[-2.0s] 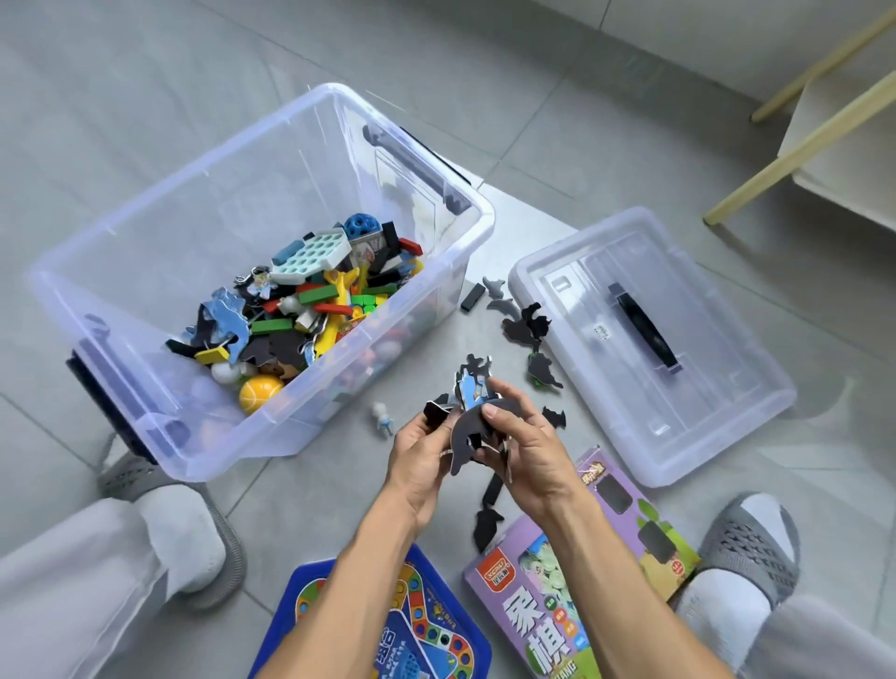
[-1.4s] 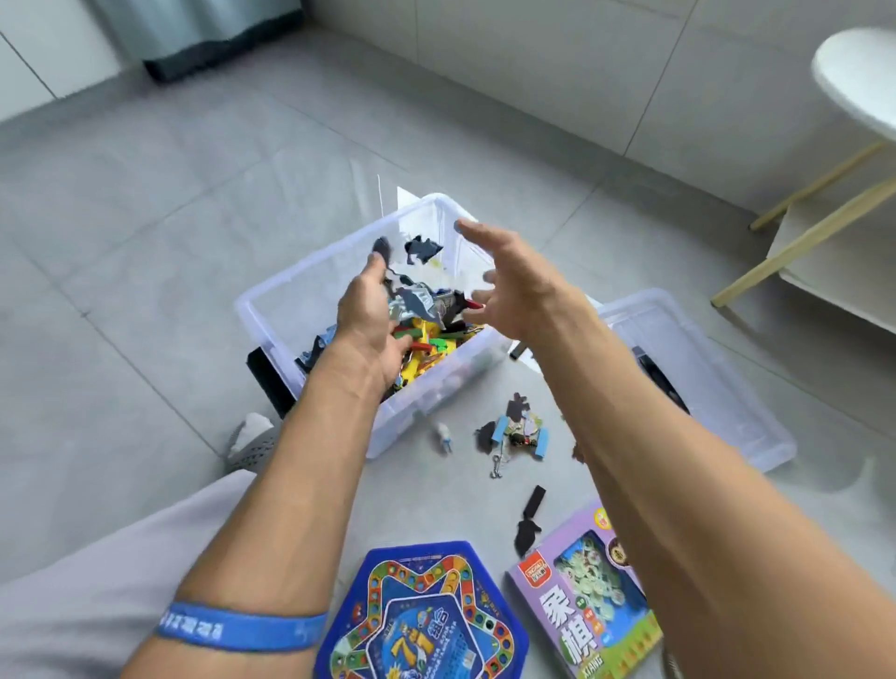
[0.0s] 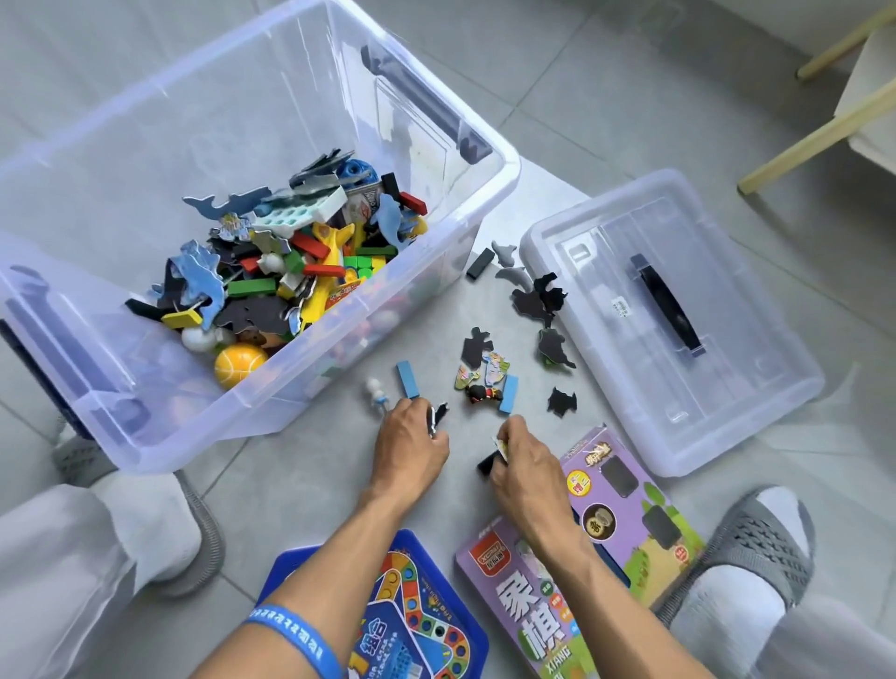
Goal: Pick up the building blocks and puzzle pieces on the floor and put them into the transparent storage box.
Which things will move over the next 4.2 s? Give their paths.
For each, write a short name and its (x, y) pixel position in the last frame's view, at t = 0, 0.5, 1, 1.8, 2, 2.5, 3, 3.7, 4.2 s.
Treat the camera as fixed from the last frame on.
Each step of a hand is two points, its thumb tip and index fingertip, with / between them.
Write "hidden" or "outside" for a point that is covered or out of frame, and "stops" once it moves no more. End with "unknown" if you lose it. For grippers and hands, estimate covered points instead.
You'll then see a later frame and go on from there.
light blue block: (407, 378) (407, 378) (427, 371) (412, 423) (428, 442) (370, 400) (373, 499) hidden hidden
light blue block: (508, 393) (508, 393) (507, 379) hidden hidden hidden (478, 480) hidden hidden
black block: (489, 463) (497, 446) hidden hidden hidden hidden hidden hidden hidden
left hand: (429, 429)/(428, 422) (431, 406)/(416, 394) (431, 380)/(407, 382) (434, 436)/(404, 423) (429, 445)/(416, 445) (386, 392)/(361, 395) (406, 427)/(411, 417) (405, 420)/(411, 407) (426, 407)/(426, 404)
right hand: (508, 456)/(506, 447) (503, 450)/(513, 441) (506, 382)/(524, 387) (475, 377)/(495, 387) (480, 378)/(499, 369) (486, 398)/(500, 382) (447, 413)/(453, 428) (450, 465)/(449, 449) (421, 460)/(438, 453)

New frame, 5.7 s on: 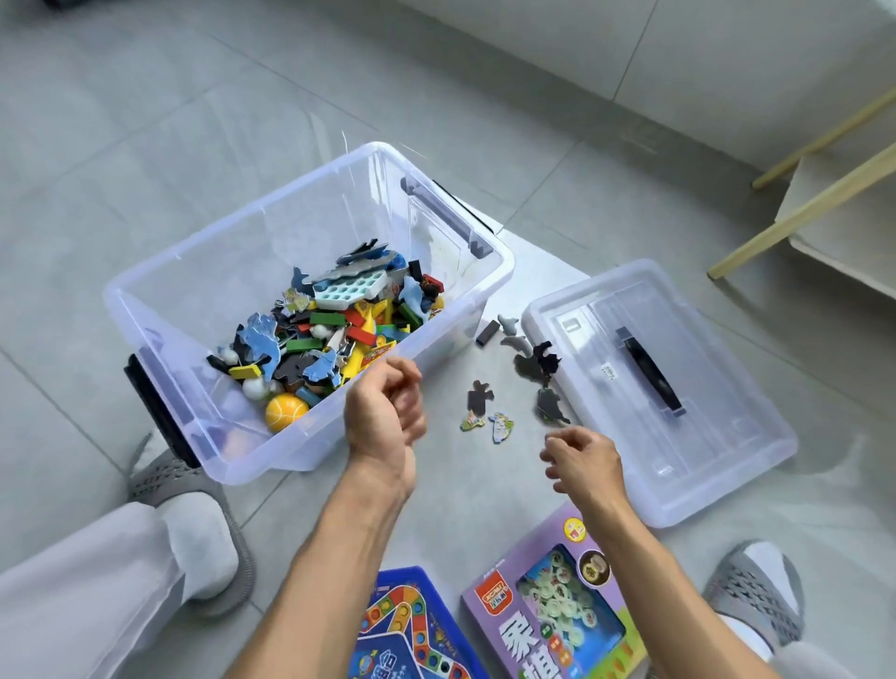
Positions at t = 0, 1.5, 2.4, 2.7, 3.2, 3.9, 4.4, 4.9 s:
small black puzzle piece: hidden (528, 477) (540, 427) (511, 449) (510, 465) hidden hidden hidden
dark green-edged puzzle piece: (550, 406) (550, 406) (548, 426) (513, 433) (525, 441) hidden hidden hidden
dark turtle-shaped puzzle piece: (479, 398) (479, 398) (494, 408) (490, 426) (462, 415) hidden hidden hidden
cluster of black puzzle pieces: (538, 363) (538, 363) (538, 363) (538, 363) (538, 363) (538, 363) (529, 354) (489, 490)
left hand: (385, 372)/(402, 367) (476, 426)/(473, 417) (490, 425)/(491, 428) (487, 446)/(489, 445) (469, 419)/(463, 428) (455, 380)/(466, 359) (504, 366)/(515, 325) (470, 513)/(475, 474)
right hand: (553, 448)/(543, 445) (516, 481)/(528, 474) (538, 433)/(547, 427) (502, 451)/(513, 435) (495, 436)/(510, 437) (543, 399)/(547, 384) (541, 397)/(530, 358) (516, 494)/(507, 483)

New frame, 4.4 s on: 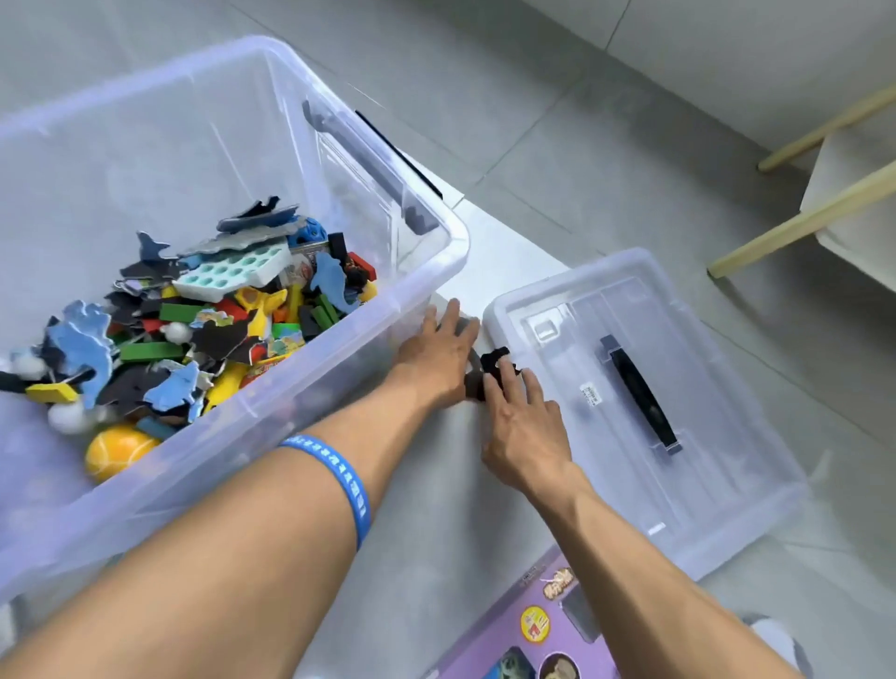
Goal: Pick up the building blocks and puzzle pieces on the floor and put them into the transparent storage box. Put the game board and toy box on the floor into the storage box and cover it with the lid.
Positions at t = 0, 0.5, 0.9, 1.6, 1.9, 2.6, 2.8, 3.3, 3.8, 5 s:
transparent storage box: (196, 301) (196, 301) (196, 301) (196, 301) (196, 301) (196, 301) (196, 301) (196, 301) (196, 301) (284, 478)
purple chess toy box: (539, 637) (539, 637) (539, 637) (539, 637) (539, 637) (539, 637) (539, 637) outside outside (209, 547)
cluster of black puzzle pieces: (489, 370) (425, 563) (423, 555) (393, 552) (399, 554) (12, 260) hidden hidden hidden hidden
left hand: (455, 384)/(473, 328) (396, 600)/(407, 541) (400, 580)/(382, 553) (374, 501)/(394, 471) (359, 492)/(374, 482) outside outside outside outside/(373, 659) outside
right hand: (502, 430)/(491, 374) (462, 571)/(451, 551) (438, 560)/(463, 527) (405, 583)/(411, 562) (402, 582)/(410, 587) (118, 171)/(174, 274) (324, 501)/(351, 527) outside/(609, 635) (624, 649)/(616, 656) (434, 434)/(432, 473)

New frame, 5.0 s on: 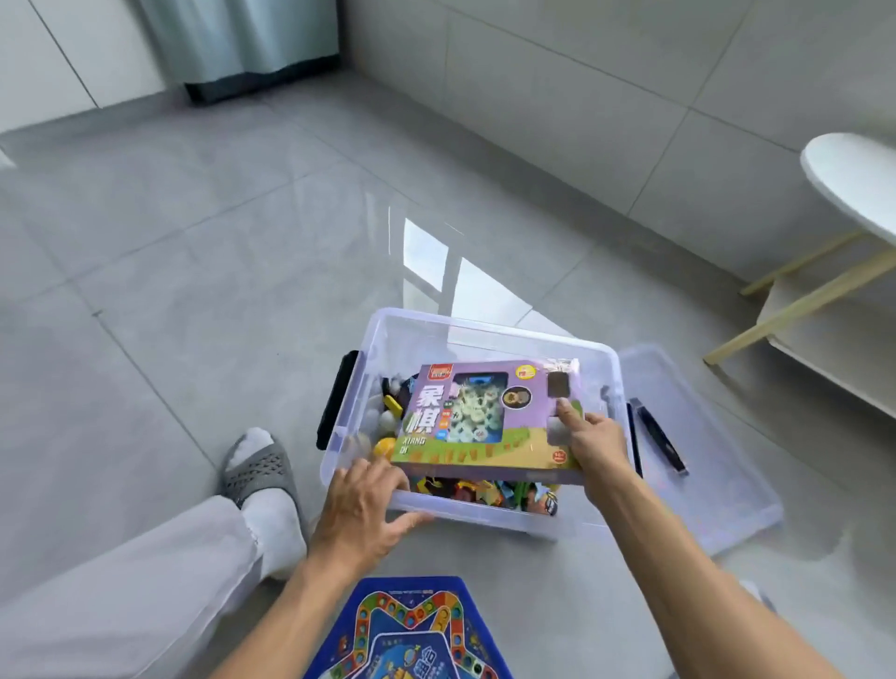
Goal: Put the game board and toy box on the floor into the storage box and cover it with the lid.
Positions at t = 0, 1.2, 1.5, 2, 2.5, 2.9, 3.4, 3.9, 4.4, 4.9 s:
transparent storage box: (476, 427) (501, 397) stops
purple chess toy box: (490, 417) (404, 446) stops
blue hexagonal game board: (409, 647) outside outside (481, 598) (503, 389) (498, 398) (491, 407) (497, 402) (486, 402) (481, 457)
left hand: (430, 514)/(402, 497) (345, 673)/(315, 674) (361, 638)/(344, 649) (384, 539)/(368, 543) (409, 375)/(418, 366) (412, 379)/(413, 365) (423, 395)/(427, 388) (430, 400)/(439, 393) (422, 407)/(410, 403) (533, 489)/(504, 472)
right hand: (553, 401)/(550, 421) outside outside (602, 578)/(588, 569) (595, 400)/(585, 384) (586, 415)/(577, 402) (568, 442)/(563, 436) (549, 450)/(553, 457) (519, 458)/(538, 469) (625, 477)/(615, 481)

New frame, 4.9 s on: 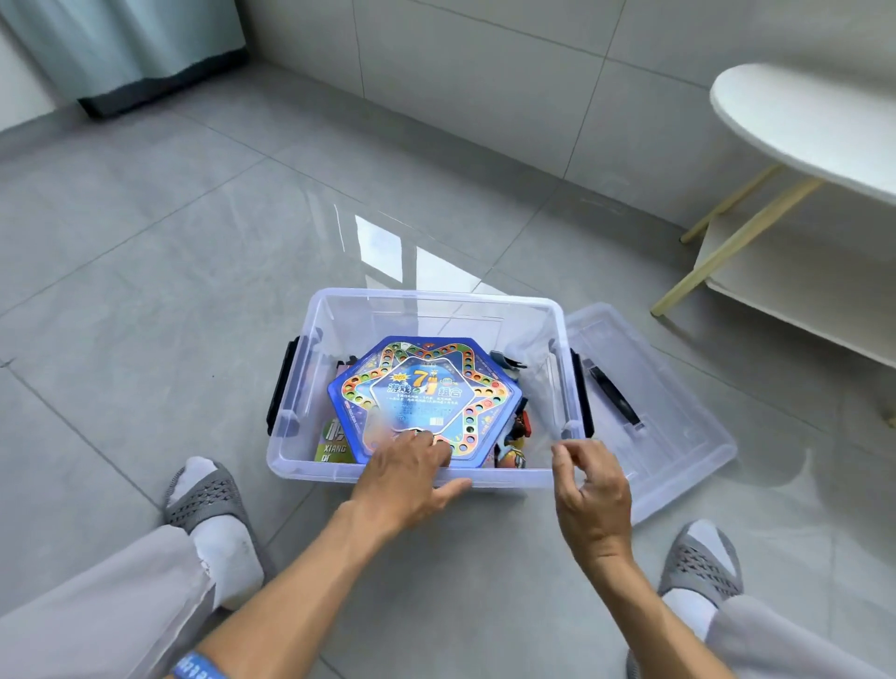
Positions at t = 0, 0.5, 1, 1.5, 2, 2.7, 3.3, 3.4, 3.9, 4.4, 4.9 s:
clear lid with black handle: (630, 406) (631, 404) (638, 354) (491, 367) (431, 448) (437, 433) stops
left hand: (469, 476)/(441, 462) (494, 466)/(464, 458) (497, 456)/(466, 451) (486, 606)/(487, 558) (359, 593)/(355, 490) (375, 548)/(376, 461) (294, 441)/(275, 462) (289, 446)/(262, 471) (427, 463)/(412, 407) (452, 469)/(426, 413) (456, 472)/(429, 415)
right hand: (558, 447)/(550, 453) (609, 510)/(615, 490) (639, 427)/(649, 432) (593, 525)/(593, 500) (582, 540)/(567, 517) (397, 478)/(418, 414) (395, 484)/(416, 414) (394, 484)/(414, 414) (444, 444)/(457, 391) (566, 428)/(594, 429) (573, 429)/(599, 430)

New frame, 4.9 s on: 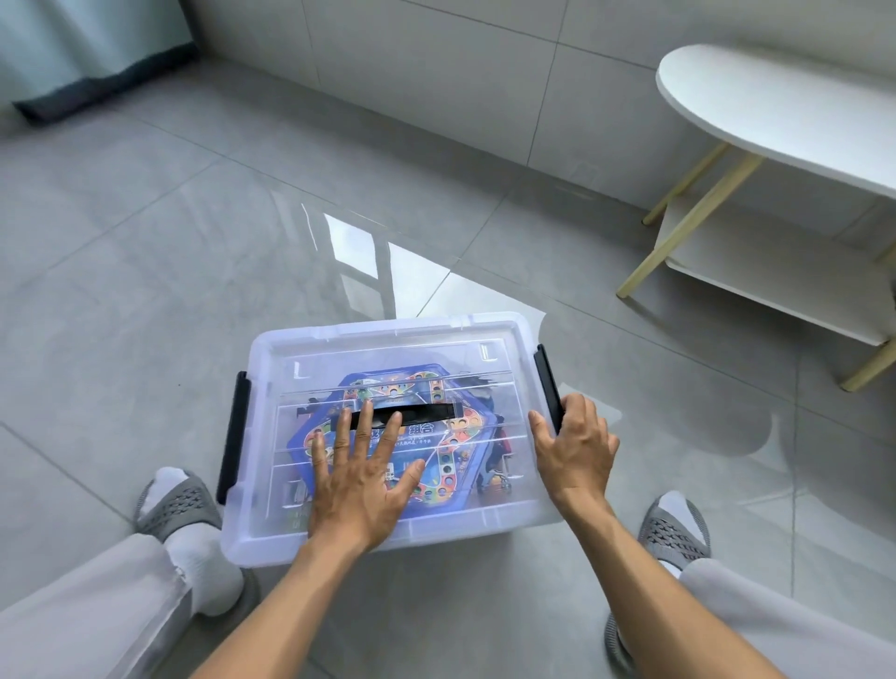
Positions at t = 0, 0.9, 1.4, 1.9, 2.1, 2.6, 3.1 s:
transparent storage box: (392, 445) (392, 445) (386, 359) outside outside outside outside
clear lid with black handle: (395, 427) (395, 427) (384, 351) outside outside outside outside
blue hexagonal game board: (392, 441) (392, 441) (381, 388) outside outside outside outside
left hand: (421, 464)/(393, 409) (327, 452)/(235, 378) (221, 333)/(210, 366) outside outside outside outside
right hand: (536, 413)/(561, 412) (494, 417)/(573, 354) (495, 296)/(517, 347) outside outside outside outside

